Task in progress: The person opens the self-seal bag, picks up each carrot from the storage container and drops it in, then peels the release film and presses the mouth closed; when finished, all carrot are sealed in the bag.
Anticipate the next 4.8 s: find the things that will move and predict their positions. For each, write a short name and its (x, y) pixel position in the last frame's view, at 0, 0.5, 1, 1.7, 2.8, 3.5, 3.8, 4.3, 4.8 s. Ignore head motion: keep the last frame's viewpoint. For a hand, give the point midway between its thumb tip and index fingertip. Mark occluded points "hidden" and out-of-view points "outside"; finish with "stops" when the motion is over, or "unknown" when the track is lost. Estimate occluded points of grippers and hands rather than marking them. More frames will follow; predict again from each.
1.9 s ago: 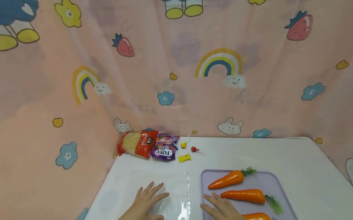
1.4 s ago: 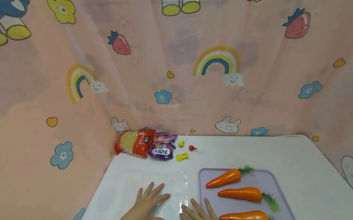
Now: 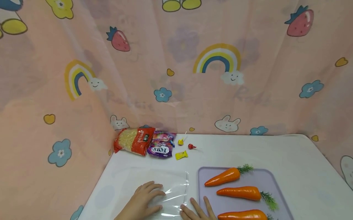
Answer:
orange toy carrot: (248, 215) (248, 215) (248, 215) (248, 215) (248, 215) (248, 215) (248, 215) (247, 215) (236, 206)
left hand: (165, 203) (164, 203) (166, 202) (168, 202) (163, 197) stops
right hand: outside outside outside outside outside (196, 208) (243, 213) outside (248, 212)

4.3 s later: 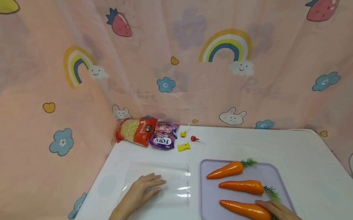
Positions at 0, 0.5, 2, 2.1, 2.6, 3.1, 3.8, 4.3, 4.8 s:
orange toy carrot: (249, 210) (239, 202) (177, 197) (174, 198) (163, 198) (159, 197) (152, 197) (149, 197) (150, 195)
right hand: (258, 216) (250, 207) (186, 201) (184, 200) (177, 198) (185, 196) (175, 198) (174, 195) (244, 178)

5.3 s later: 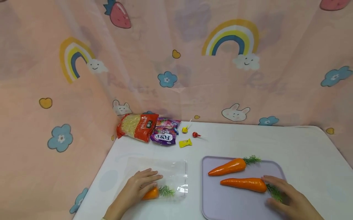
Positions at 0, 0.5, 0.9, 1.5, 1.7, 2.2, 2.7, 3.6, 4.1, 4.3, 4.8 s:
orange toy carrot: (248, 184) (244, 185) (236, 186) (190, 181) (178, 178) (170, 177) (165, 179) (152, 178) stops
orange toy carrot: (231, 166) (231, 166) (231, 166) (231, 166) (231, 166) (231, 166) (231, 166) (231, 166) (233, 167) (230, 171) (225, 177)
right hand: (264, 190) (253, 190) (248, 188) (199, 182) (189, 181) (186, 181) (185, 183) (194, 182) (246, 167) (246, 171) (242, 172)

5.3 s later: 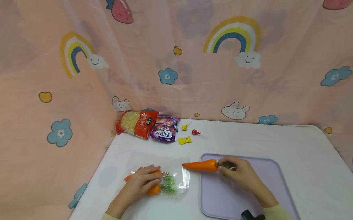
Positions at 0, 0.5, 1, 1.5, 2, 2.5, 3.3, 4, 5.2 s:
clear self-seal plastic bag: (156, 175) (156, 175) (156, 173) (156, 174) (155, 174) (159, 176) (163, 175) (181, 171) (179, 164)
orange toy carrot: (152, 190) (152, 190) (152, 190) (152, 190) (152, 190) (152, 190) (155, 187) (189, 179) (191, 173)
orange toy carrot: (151, 175) (151, 175) (151, 175) (151, 175) (151, 175) (151, 175) (153, 176) (177, 174) (177, 171)
orange toy carrot: (204, 166) (171, 167) (165, 165) (159, 163) (153, 160) (158, 162) (158, 164) (166, 171) (163, 169)
left hand: (162, 179) (162, 179) (161, 179) (162, 179) (163, 178) (166, 159) (167, 156) (166, 151) (150, 150)
right hand: (220, 168) (186, 168) (192, 169) (185, 167) (179, 165) (199, 175) (200, 215) (202, 167) (213, 162)

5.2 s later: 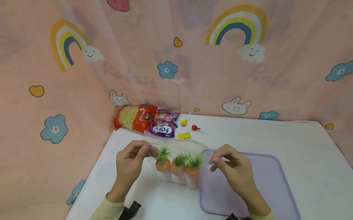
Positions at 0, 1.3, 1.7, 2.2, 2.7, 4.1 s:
clear self-seal plastic bag: (179, 163) (180, 171) (179, 173) (173, 174) (177, 156) (185, 166)
orange toy carrot: (192, 173) (192, 185) (192, 185) (185, 185) (181, 163) hidden
orange toy carrot: (178, 170) (178, 178) (178, 179) (171, 181) (169, 166) hidden
orange toy carrot: (163, 167) (164, 176) (164, 176) (156, 176) (157, 166) hidden
left hand: (149, 148) (163, 144) (158, 144) (158, 136) (176, 133) (198, 144)
right hand: (215, 161) (213, 161) (214, 162) (213, 165) (229, 158) (199, 142)

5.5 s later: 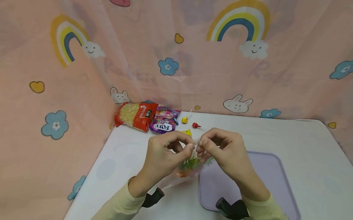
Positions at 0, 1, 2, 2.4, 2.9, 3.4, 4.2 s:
clear self-seal plastic bag: (185, 167) (184, 169) (183, 172) (184, 172) (184, 172) (183, 171) (184, 174)

